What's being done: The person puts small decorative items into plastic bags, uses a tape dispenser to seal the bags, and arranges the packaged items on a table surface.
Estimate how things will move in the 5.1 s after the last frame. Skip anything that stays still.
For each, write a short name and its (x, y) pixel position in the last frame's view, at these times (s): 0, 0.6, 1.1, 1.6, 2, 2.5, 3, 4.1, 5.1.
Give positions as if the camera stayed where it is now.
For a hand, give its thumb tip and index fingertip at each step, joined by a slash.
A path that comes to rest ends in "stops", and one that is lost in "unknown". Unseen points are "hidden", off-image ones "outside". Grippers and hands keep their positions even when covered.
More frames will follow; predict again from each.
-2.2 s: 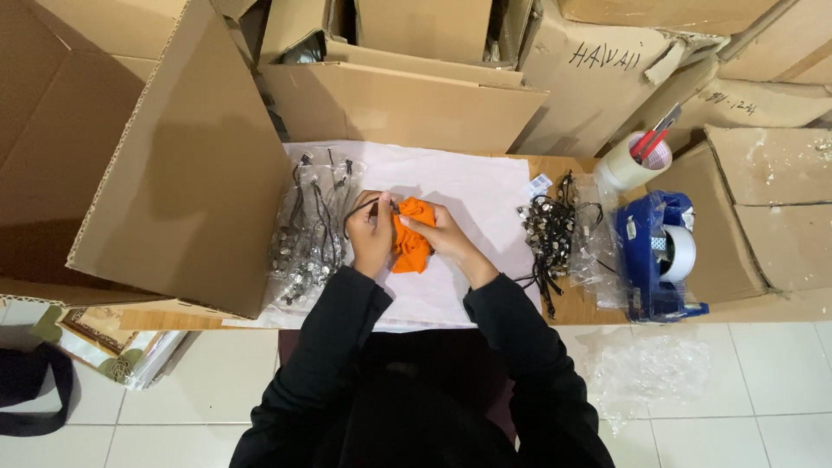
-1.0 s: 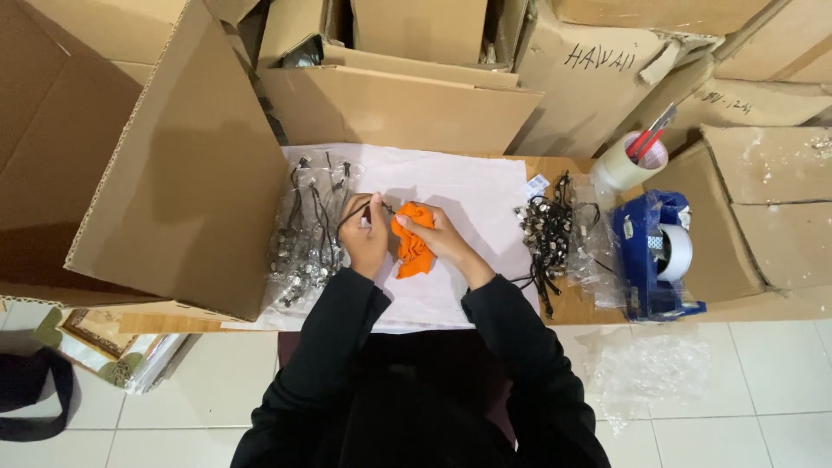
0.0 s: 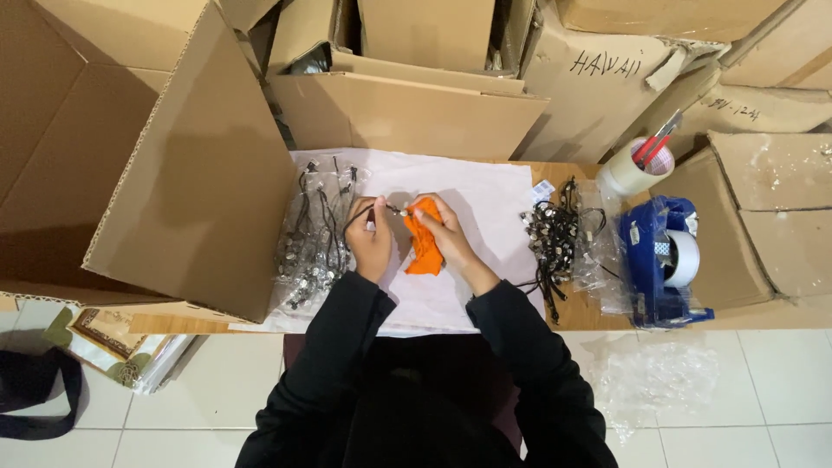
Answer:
left hand: (380, 197)/(390, 208) (376, 198)/(386, 208) (382, 198)/(393, 209) (370, 195)/(383, 205) (363, 194)/(376, 204) (367, 197)/(380, 205) (386, 200)/(394, 202) (399, 208)/(401, 203) (414, 212)/(415, 208)
right hand: (413, 209)/(410, 202) (430, 204)/(420, 201) (420, 210)/(419, 205) (407, 223)/(410, 212) (404, 223)/(414, 204) (407, 222)/(415, 205) (426, 199)/(426, 198) (428, 195)/(426, 193) (435, 200)/(430, 196)

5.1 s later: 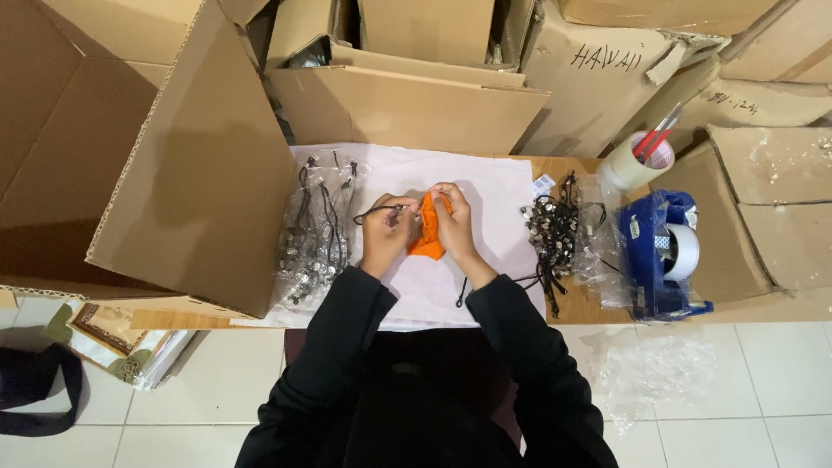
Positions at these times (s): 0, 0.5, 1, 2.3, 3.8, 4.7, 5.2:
left hand: (415, 205)/(416, 201) (409, 202)/(410, 197) (394, 195)/(396, 193) (414, 210)/(410, 203) (403, 200)/(402, 194) stops
right hand: (436, 193)/(431, 189) (419, 196)/(424, 206) (402, 222)/(408, 219) (440, 188)/(432, 193) (417, 201)/(420, 192) stops

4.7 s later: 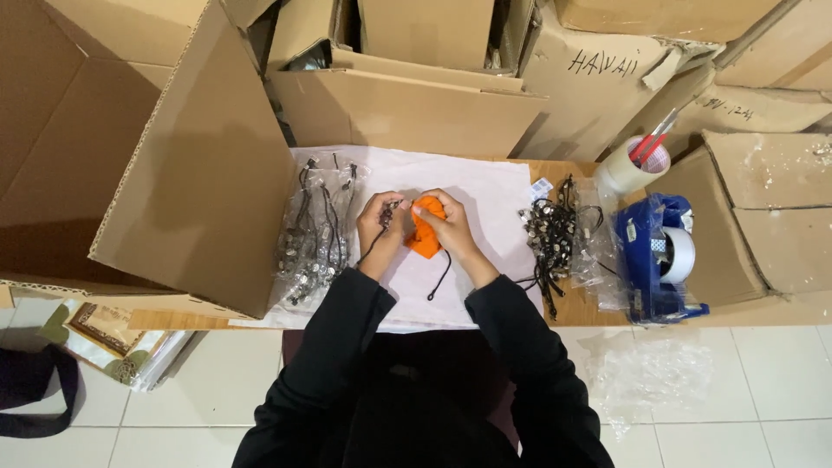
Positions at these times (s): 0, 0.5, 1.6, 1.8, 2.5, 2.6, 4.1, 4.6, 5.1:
left hand: (401, 203)/(401, 197) (402, 202)/(400, 196) (408, 204)/(407, 198) (404, 203)/(404, 198) (402, 208)/(407, 198) (403, 209)/(408, 198) (410, 207)/(403, 201) (402, 203)/(393, 204) (380, 197)/(371, 205)
right hand: (414, 209)/(417, 198) (414, 206)/(418, 193) (415, 203)/(415, 193) (430, 196)/(430, 188) (414, 212)/(408, 195) (416, 210)/(409, 195) (424, 202)/(421, 195) (424, 197)/(422, 191) (414, 214)/(411, 201)

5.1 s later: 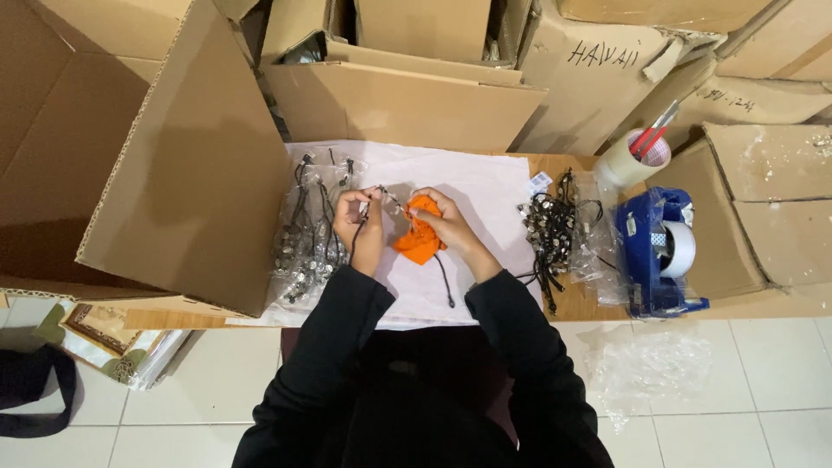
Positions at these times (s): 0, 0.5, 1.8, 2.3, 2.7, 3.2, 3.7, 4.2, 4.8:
orange cloth: (420, 233) (432, 220) (426, 222) (432, 216) (421, 221) (421, 227) stops
black cord bracelet with silver beads: (394, 202) (416, 210) (406, 205) (409, 208) (404, 203) (404, 199) (399, 200) stops
left hand: (377, 193)/(367, 202) (424, 212)/(409, 192) (411, 203)/(414, 198) (417, 204)/(419, 202) (408, 200)/(412, 197) (404, 197)/(407, 197) (393, 195)/(396, 193) (388, 193)/(393, 191) (386, 191)/(391, 190)
right hand: (411, 210)/(408, 197) (431, 188)/(433, 184) (420, 201)/(420, 196) (438, 189)/(443, 184) (420, 209)/(426, 194) (416, 200)/(418, 189) (413, 203)/(408, 199) (405, 209)/(406, 213) (410, 203)/(409, 211)

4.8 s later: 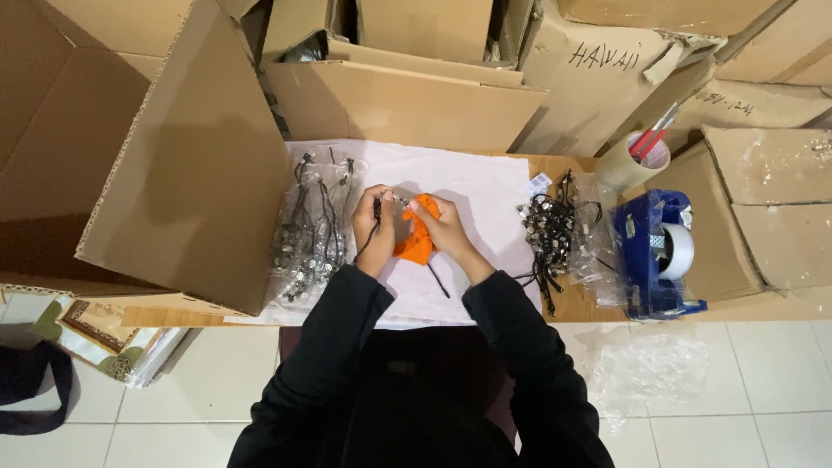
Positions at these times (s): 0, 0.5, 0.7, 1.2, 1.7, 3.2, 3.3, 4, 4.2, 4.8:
orange cloth: (417, 233) (416, 233) (418, 230) (414, 228) (416, 229) (416, 228) (417, 228) (424, 226) (412, 237) (428, 219)
right hand: (410, 204)/(409, 212) (400, 211)/(401, 214) (415, 198)/(414, 207) (404, 208)/(402, 202) (407, 206)/(407, 201) (405, 209)/(408, 196) (406, 210)/(412, 196) (417, 193)/(414, 192) (395, 228)/(397, 205) (429, 186)/(424, 189)

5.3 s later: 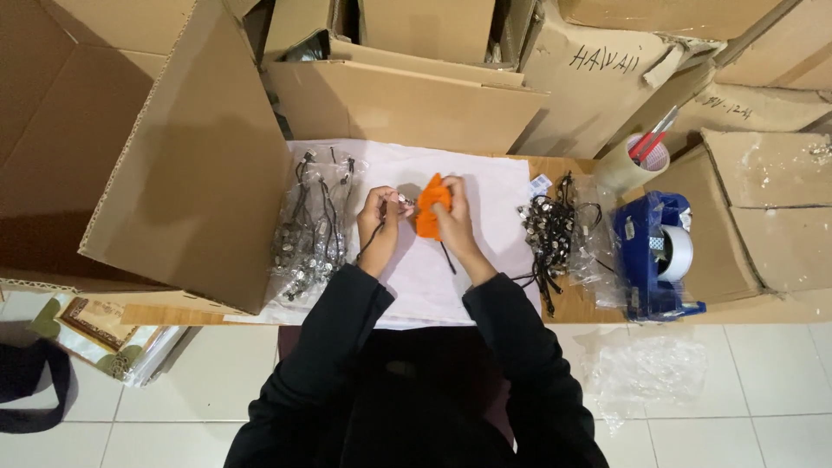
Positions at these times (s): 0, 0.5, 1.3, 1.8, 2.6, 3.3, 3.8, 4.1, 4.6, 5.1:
orange cloth: (432, 209) (420, 215) (421, 219) (417, 225) (425, 218) (423, 218) (427, 216) (428, 217) (423, 219) (421, 226)
right hand: (439, 205)/(443, 186) (412, 207)/(409, 200) (409, 207)/(412, 197) (418, 211)/(416, 207) (424, 198)/(426, 185) (419, 203)/(428, 190) (422, 196)/(426, 182) (425, 195)/(434, 185) (417, 200)/(425, 191) (410, 209)/(418, 183)

